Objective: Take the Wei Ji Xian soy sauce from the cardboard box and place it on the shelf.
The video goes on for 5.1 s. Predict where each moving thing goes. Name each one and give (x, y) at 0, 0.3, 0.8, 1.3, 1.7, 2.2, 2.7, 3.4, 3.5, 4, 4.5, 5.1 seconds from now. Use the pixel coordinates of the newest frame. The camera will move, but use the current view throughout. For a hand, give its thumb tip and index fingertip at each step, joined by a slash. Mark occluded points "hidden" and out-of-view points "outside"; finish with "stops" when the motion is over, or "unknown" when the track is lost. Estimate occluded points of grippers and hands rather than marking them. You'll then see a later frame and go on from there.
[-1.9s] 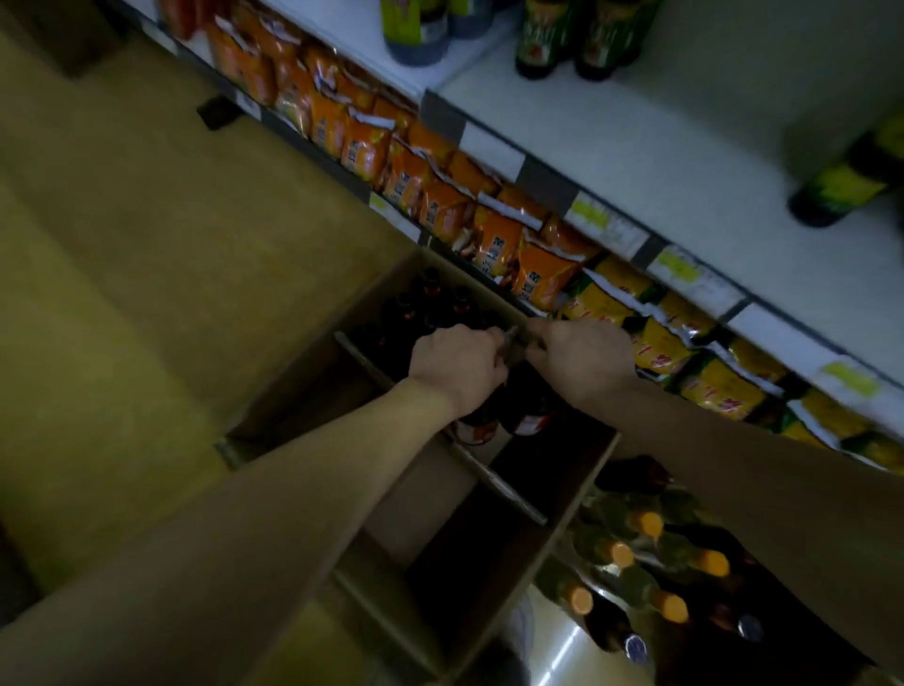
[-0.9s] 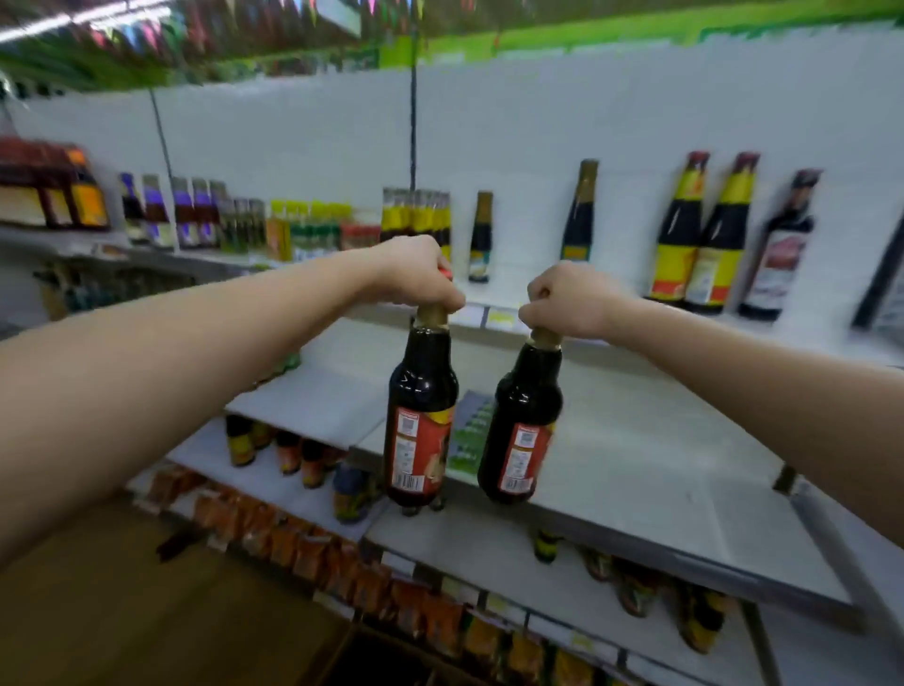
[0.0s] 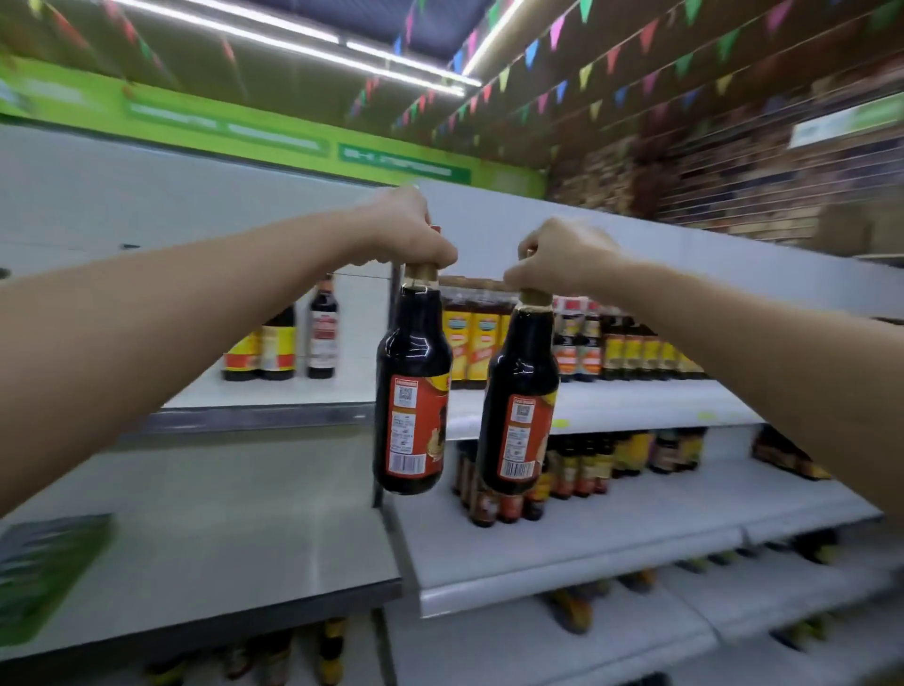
red-label Wei Ji Xian soy sauce bottle: (412, 393) (629, 402) (808, 409) (857, 396) (881, 381) (879, 364) (838, 355) (825, 362) (822, 361) (813, 357) stops
red-label Wei Ji Xian soy sauce bottle: (518, 399) (748, 417) outside outside outside outside (887, 358) (844, 363) (841, 362) (837, 360) (816, 358) (826, 357)
left hand: (444, 259)/(418, 254) (657, 276)/(635, 272) (853, 308)/(829, 305) (897, 321)/(876, 318) outside/(893, 318) (898, 311)/(887, 312) (857, 310)/(845, 311) (828, 321)/(826, 321) (826, 320)/(822, 322) (824, 321)/(812, 323) (819, 320)/(804, 321) (812, 383)/(794, 346)
right hand: (505, 274)/(532, 284) (733, 291)/(764, 302) outside outside outside outside (886, 314)/(901, 317) (834, 322)/(848, 323) (831, 322)/(843, 324) (836, 320)/(831, 327) (822, 316)/(821, 316) (828, 386)/(833, 349)

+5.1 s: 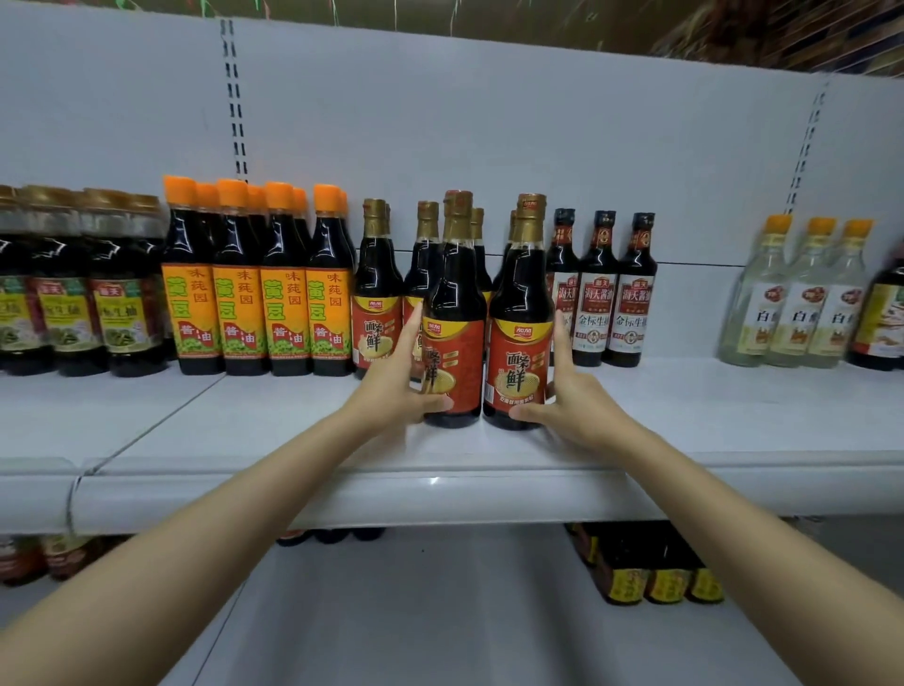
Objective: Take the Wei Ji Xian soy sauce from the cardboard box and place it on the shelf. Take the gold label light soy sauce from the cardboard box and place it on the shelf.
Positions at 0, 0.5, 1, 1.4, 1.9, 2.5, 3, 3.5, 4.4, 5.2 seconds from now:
red-label Wei Ji Xian soy sauce bottle: (453, 328) (477, 323) (490, 318) (480, 310) (480, 308) (481, 306) (474, 307) (474, 307) hidden hidden
red-label Wei Ji Xian soy sauce bottle: (518, 330) (537, 327) (546, 319) (531, 313) (525, 308) (524, 306) (525, 301) (525, 301) hidden hidden
left hand: (452, 402)/(419, 298) (483, 392)/(438, 293) (489, 347)/(470, 268) (484, 333)/(462, 263) (487, 330)/(464, 263) (486, 327)/(463, 263) (430, 327)/(413, 286) (57, 411)/(1, 366) unknown
right hand: (507, 412)/(556, 307) (526, 400)/(574, 305) (544, 370)/(577, 280) (531, 360)/(560, 278) (527, 351)/(555, 279) (527, 346)/(553, 277) (475, 344)/(491, 289) (56, 429)/(100, 353) unknown

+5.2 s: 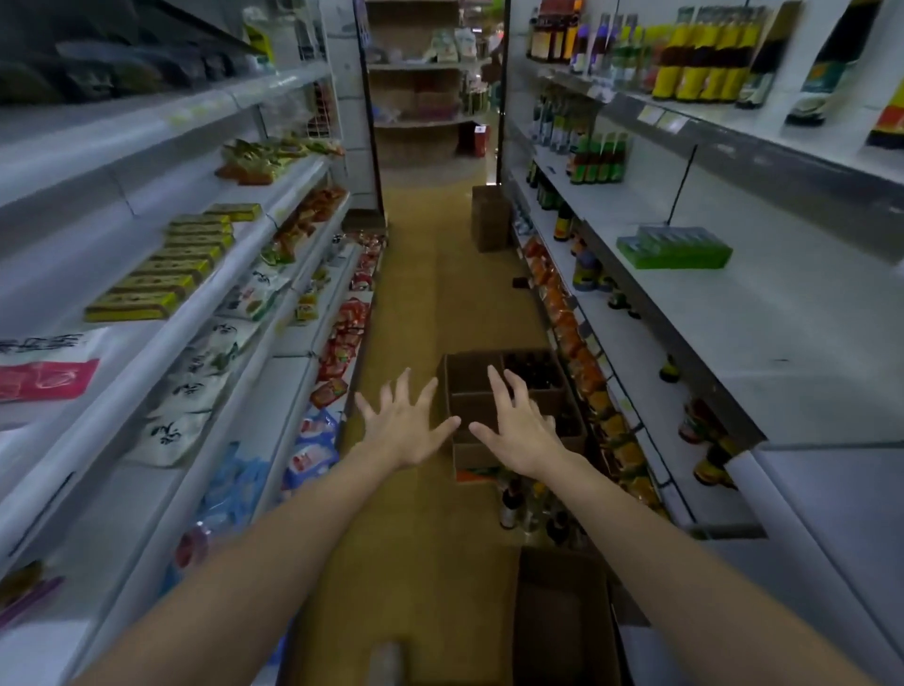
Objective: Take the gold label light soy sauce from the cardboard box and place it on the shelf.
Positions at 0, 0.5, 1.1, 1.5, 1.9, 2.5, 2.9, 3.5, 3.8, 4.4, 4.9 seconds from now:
gold label light soy sauce bottle: hidden hidden hidden hidden hidden (556, 386) (550, 390) (542, 395) (533, 358) (554, 207) (581, 78)
gold label light soy sauce bottle: hidden hidden hidden hidden hidden (559, 396) (555, 401) (549, 408) (540, 370) (546, 223) (540, 82)
left hand: (460, 413)/(434, 372) (449, 318)/(437, 298) (492, 267)/(487, 256) (524, 273)/(528, 265) (542, 304)/(553, 298) (550, 386)/(561, 378) (568, 417)/(578, 412) (560, 387)/(562, 385) (556, 352)/(558, 352) (587, 180)/(581, 174) outside
right hand: (470, 419)/(490, 367) (460, 337)/(476, 312) (501, 285)/(521, 278) (533, 283)/(555, 282) (548, 306)/(573, 310) (556, 395)/(575, 396) (565, 421)/(581, 420) (562, 403)/(570, 406) (555, 363)/(565, 367) (576, 202)/(576, 205) outside

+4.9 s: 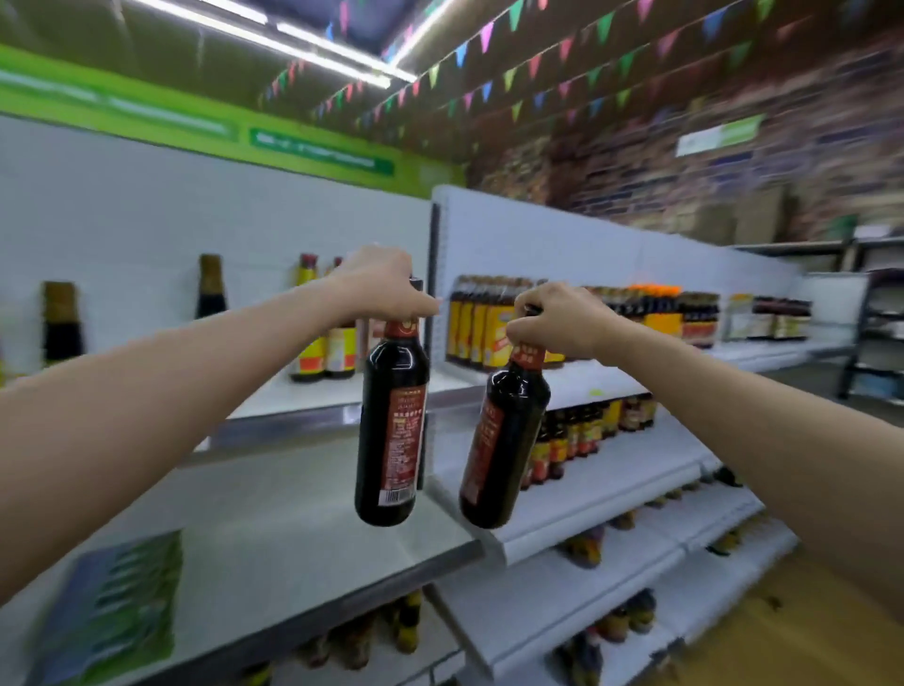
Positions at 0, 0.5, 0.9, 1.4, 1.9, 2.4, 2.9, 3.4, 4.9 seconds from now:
gold label light soy sauce bottle: (393, 421) (642, 371) (753, 374) (770, 348) (804, 357) (822, 343) (795, 323) (769, 321) (752, 327)
gold label light soy sauce bottle: (504, 436) (752, 388) (860, 384) (850, 359) (868, 367) (877, 350) (837, 332) (805, 324) (764, 327)
left hand: (431, 302)/(397, 303) (681, 262)/(655, 260) (790, 284)/(768, 283) (799, 283)/(784, 281) (833, 304)/(818, 303) (842, 298)/(831, 299) (810, 286)/(803, 286) (783, 289)/(778, 289) (765, 301)/(749, 299)
right hand: (509, 333)/(535, 336) (742, 284)/(775, 292) (842, 296)/(877, 301) (840, 295)/(857, 302) (860, 313)/(871, 316) (868, 308)/(881, 311) (834, 298)/(842, 299) (806, 294)/(815, 293) (763, 299)/(760, 296)

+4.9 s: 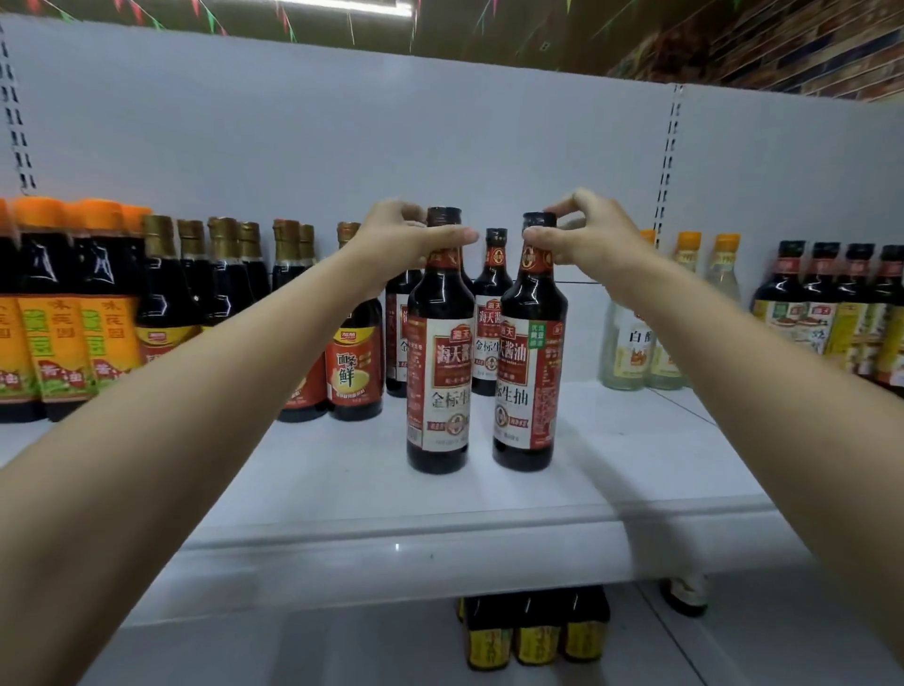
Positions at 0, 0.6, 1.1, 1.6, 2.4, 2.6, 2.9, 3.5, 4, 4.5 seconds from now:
gold label light soy sauce bottle: (441, 356) (436, 352) (443, 349) (471, 341) (535, 329) (536, 329) (549, 327) (544, 325) stops
gold label light soy sauce bottle: (530, 358) (527, 355) (525, 350) (530, 344) (583, 329) (586, 328) (593, 328) (586, 326) stops
left hand: (483, 233)/(452, 231) (470, 376)/(429, 309) (452, 449)/(433, 400) (483, 431)/(461, 400) (553, 398)/(524, 371) (556, 387)/(518, 352) (544, 355)/(538, 259) (535, 351)/(535, 263) (548, 342)/(540, 263) (540, 338)/(538, 263)
right hand: (520, 227)/(539, 217) (492, 354)/(557, 314) (503, 425)/(547, 400) (522, 416)/(550, 391) (575, 384)/(592, 363) (576, 376)/(597, 323) (584, 353)/(619, 270) (578, 350)/(606, 274) stops

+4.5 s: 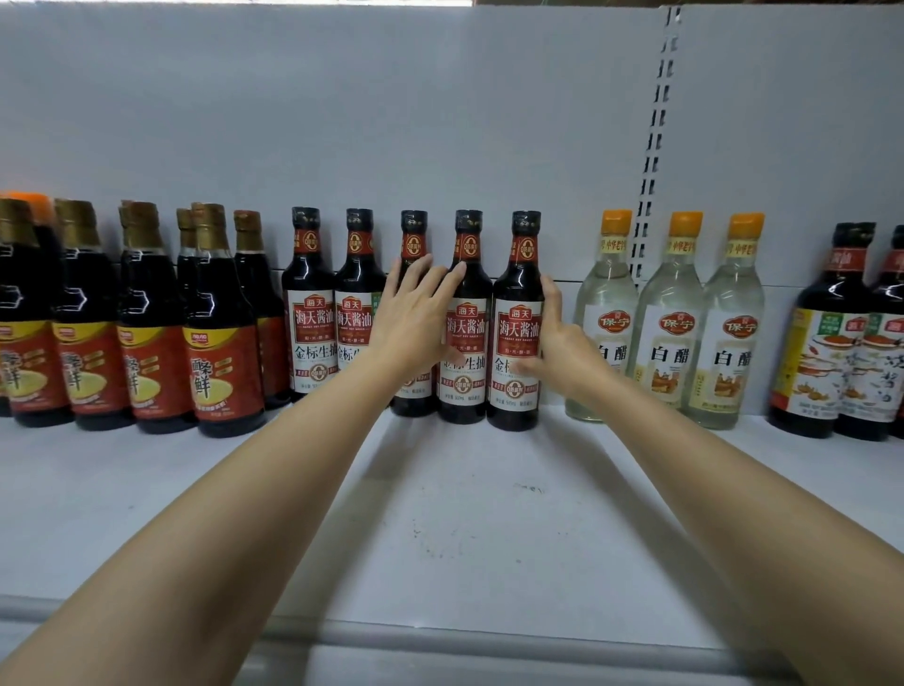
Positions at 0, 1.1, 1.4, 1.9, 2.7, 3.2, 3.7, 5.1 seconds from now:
left hand: (466, 350)/(461, 254) (451, 321)/(465, 254) (396, 301)/(430, 244) (224, 360)/(240, 283) unknown
right hand: (511, 363)/(546, 271) (513, 361)/(547, 270) (506, 372)/(546, 268) (264, 412)/(312, 285) unknown

